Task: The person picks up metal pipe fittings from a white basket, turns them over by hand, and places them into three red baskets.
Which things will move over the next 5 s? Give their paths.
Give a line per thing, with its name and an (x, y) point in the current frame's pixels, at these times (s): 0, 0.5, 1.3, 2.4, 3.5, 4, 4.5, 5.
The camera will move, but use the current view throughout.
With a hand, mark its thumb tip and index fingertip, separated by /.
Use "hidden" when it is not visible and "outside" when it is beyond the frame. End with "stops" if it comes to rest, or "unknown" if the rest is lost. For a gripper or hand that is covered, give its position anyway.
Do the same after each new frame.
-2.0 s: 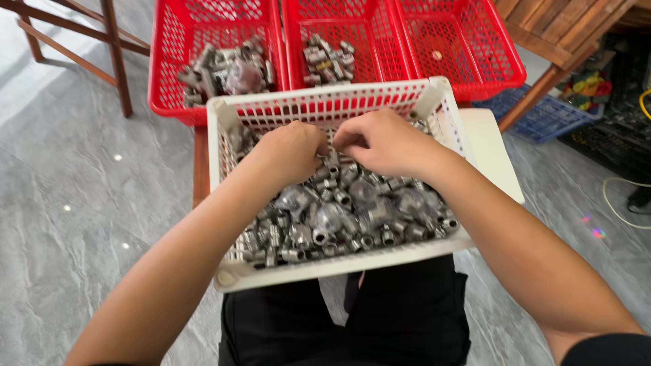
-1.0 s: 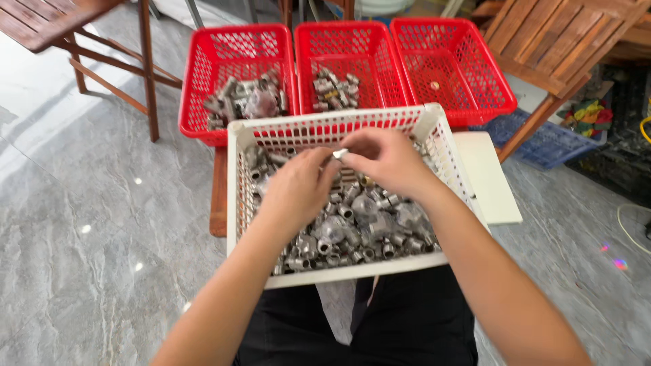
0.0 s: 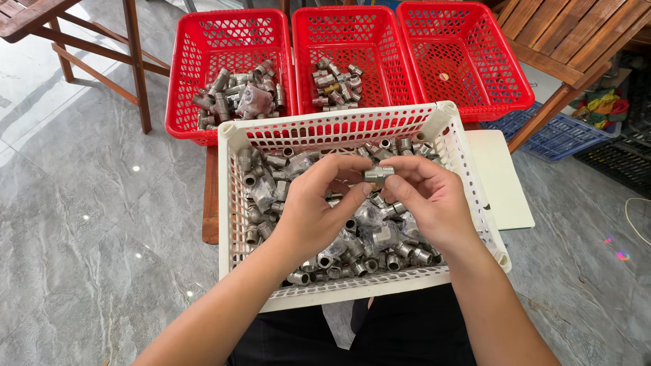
left hand: (366, 184)/(368, 162) (370, 184)/(370, 163) (366, 182)/(368, 163) (370, 181)/(369, 161) (378, 197)/(366, 159) (381, 196)/(376, 169) (366, 189)/(371, 161) (368, 191)/(373, 171)
right hand: (386, 180)/(381, 164) (389, 181)/(385, 165) (384, 186)/(384, 164) (387, 183)/(384, 161) (394, 178)/(386, 163) (369, 192)/(375, 172) (367, 196)/(373, 169) (379, 190)/(381, 169)

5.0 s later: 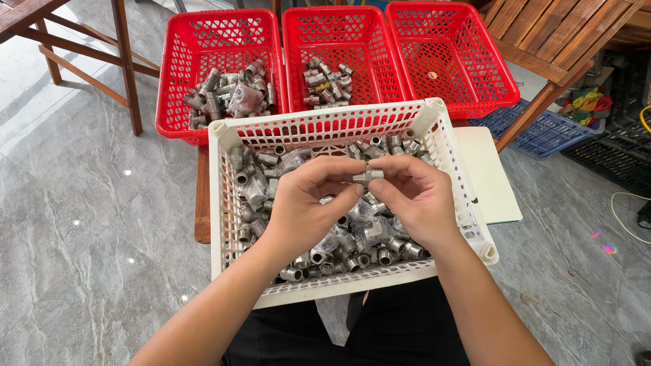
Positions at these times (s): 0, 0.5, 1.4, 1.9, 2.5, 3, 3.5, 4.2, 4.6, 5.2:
silver threaded pipe fitting: (368, 177) (358, 129) hidden hidden hidden hidden hidden hidden hidden hidden
silver threaded pipe fitting: hidden hidden hidden hidden (351, 185) (364, 189) (367, 188) (370, 186) (365, 180) (362, 177)
left hand: (357, 187)/(362, 167) (350, 139)/(350, 119) (313, 106)/(316, 103) (273, 196)/(275, 195) (337, 193)/(342, 182) (351, 193)/(352, 176) (355, 196)/(351, 177) (360, 194)/(355, 168) (354, 186)/(352, 166) (355, 187)/(352, 164)
right hand: (369, 186)/(370, 165) (360, 141)/(359, 116) (325, 100)/(321, 96) (289, 203)/(312, 189) (356, 195)/(356, 173) (372, 202)/(374, 174) (371, 200)/(373, 175) (378, 195)/(375, 175) (374, 189)/(372, 168) (370, 181)/(367, 165)

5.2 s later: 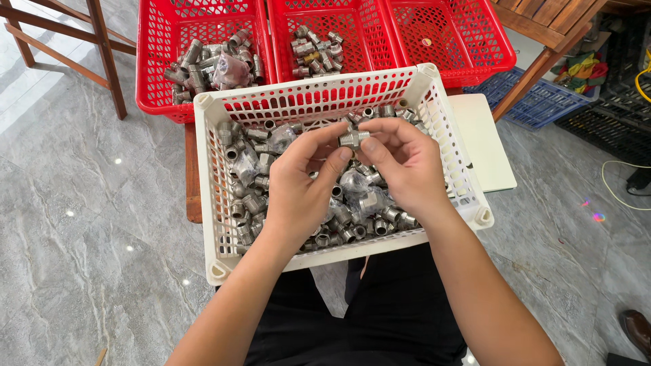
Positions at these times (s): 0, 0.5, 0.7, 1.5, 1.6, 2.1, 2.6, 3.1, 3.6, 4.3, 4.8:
silver threaded pipe fitting: (354, 139) (357, 114) (359, 112) (351, 112) (353, 113) (349, 116) (359, 119) (360, 116) (353, 120) (338, 27) (326, 40)
left hand: (347, 148)/(343, 125) (346, 122)/(350, 99) (353, 121)/(343, 95) (352, 122)/(347, 105) (353, 129)/(346, 114) (357, 127)/(342, 103) (346, 121)/(352, 102) (368, 136)/(353, 91) (364, 140)/(340, 98) (331, 41)/(333, 16) (315, 48)/(321, 38)
right hand: (362, 143)/(359, 128) (371, 116)/(364, 103) (362, 118)/(365, 97) (359, 116)/(358, 95) (360, 117)/(356, 100) (359, 127)/(354, 101) (349, 137)/(357, 104) (362, 134)/(365, 110) (376, 117)/(368, 100) (345, 41)/(340, 15) (340, 41)/(330, 36)

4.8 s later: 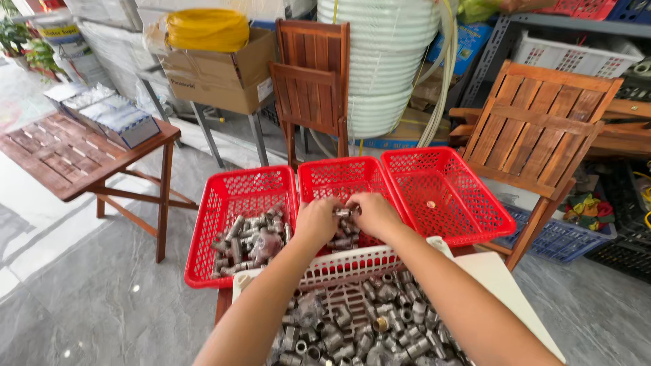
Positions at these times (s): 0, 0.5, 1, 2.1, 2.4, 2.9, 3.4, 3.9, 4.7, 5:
silver threaded pipe fitting: (344, 211) (356, 216) stops
silver threaded pipe fitting: hidden hidden hidden (337, 297) (385, 291) (382, 292) stops
left hand: (335, 218)/(340, 209) (339, 287)/(340, 282) (297, 302)/(299, 302) (292, 295)/(296, 294) (378, 296)/(377, 288) (373, 303)/(373, 289) stops
right hand: (356, 214)/(347, 210) (345, 270)/(343, 270) (336, 307)/(313, 293) (349, 309)/(337, 291) (389, 299)/(385, 278) (390, 299)/(387, 281) (389, 302)/(385, 284) (388, 305)/(385, 281) (393, 301)/(387, 284) (388, 305)/(386, 282)

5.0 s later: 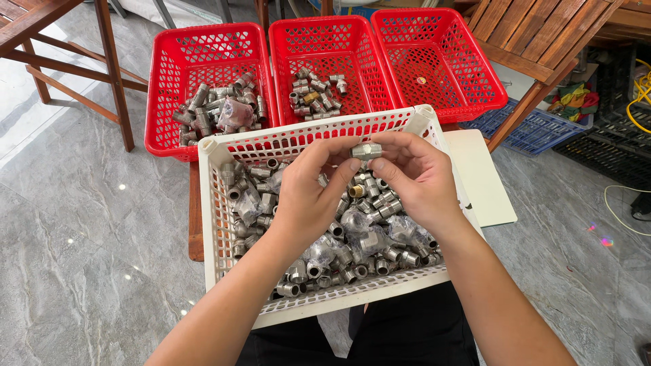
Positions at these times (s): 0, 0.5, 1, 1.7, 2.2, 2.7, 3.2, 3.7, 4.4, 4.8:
left hand: (355, 159)/(356, 139) (356, 159)/(356, 141) (359, 163)/(356, 143) (376, 175)/(364, 143) (361, 160)/(361, 138) (374, 173)/(364, 135) (371, 175)/(361, 144) (356, 154)/(365, 139) (367, 162)/(357, 140) (355, 158)/(353, 135)
right hand: (370, 161)/(370, 138) (374, 161)/(376, 140) (374, 157)/(371, 134) (361, 169)/(363, 145) (366, 170)/(371, 145) (367, 170)/(371, 136) (373, 163)/(369, 136) (360, 170)/(367, 143) (364, 170)/(368, 148) (367, 156)/(366, 138)

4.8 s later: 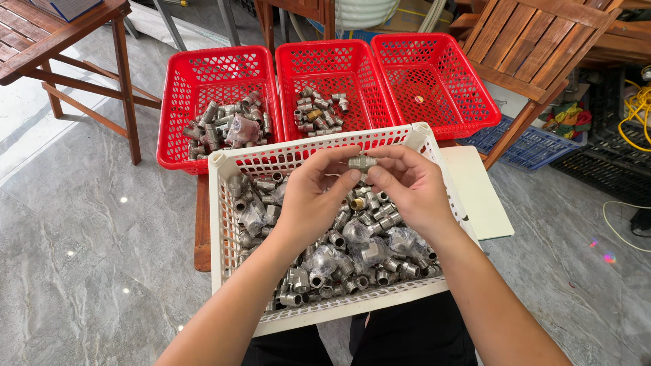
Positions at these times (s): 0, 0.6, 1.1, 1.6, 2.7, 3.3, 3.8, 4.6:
silver threaded pipe fitting: (362, 163) (342, 146) (315, 106) hidden hidden hidden hidden hidden
left hand: (357, 172)/(355, 151) (331, 150)/(333, 136) (308, 113)/(310, 103) (307, 113)/(310, 114) (315, 204)/(317, 201) (357, 180)/(356, 167) (363, 182)/(361, 164) (366, 183)/(360, 159)
right hand: (369, 171)/(367, 154) (341, 163)/(345, 141) (321, 120)/(320, 106) (322, 114)/(321, 107) (351, 183)/(348, 173) (374, 182)/(367, 163) (371, 184)/(369, 160) (375, 185)/(374, 164)

